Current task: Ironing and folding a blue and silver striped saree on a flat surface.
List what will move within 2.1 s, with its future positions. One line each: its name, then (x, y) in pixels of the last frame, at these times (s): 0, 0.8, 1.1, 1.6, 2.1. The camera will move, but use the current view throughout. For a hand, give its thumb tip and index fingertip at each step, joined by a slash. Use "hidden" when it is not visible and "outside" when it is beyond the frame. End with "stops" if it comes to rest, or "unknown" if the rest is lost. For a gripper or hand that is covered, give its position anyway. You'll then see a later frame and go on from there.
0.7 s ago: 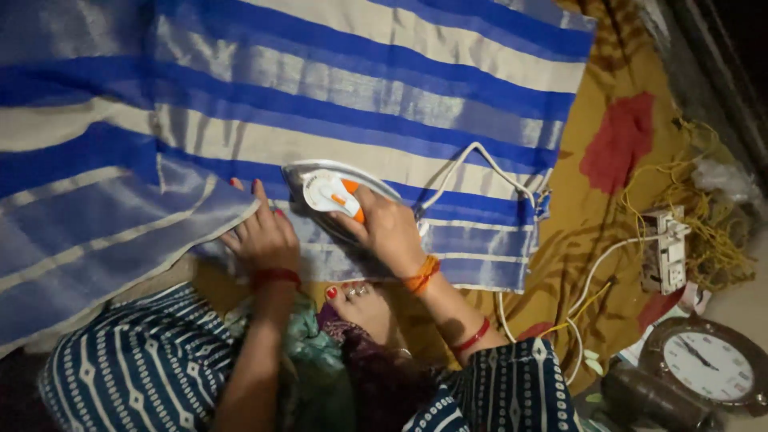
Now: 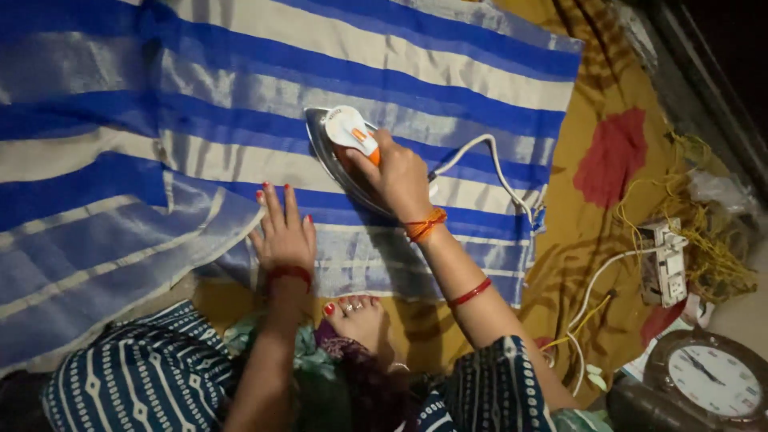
white and orange electric iron: (358, 158) (356, 118) (366, 124) (368, 134) (370, 111)
left hand: (308, 220)/(285, 187) (310, 202)/(289, 164) (310, 196)/(289, 158) (312, 167)/(288, 128) (314, 165)/(289, 127)
right hand: (350, 155)/(374, 141) (355, 110)/(370, 110) (361, 114)/(376, 114) (364, 129)/(382, 119) (364, 102)/(385, 103)

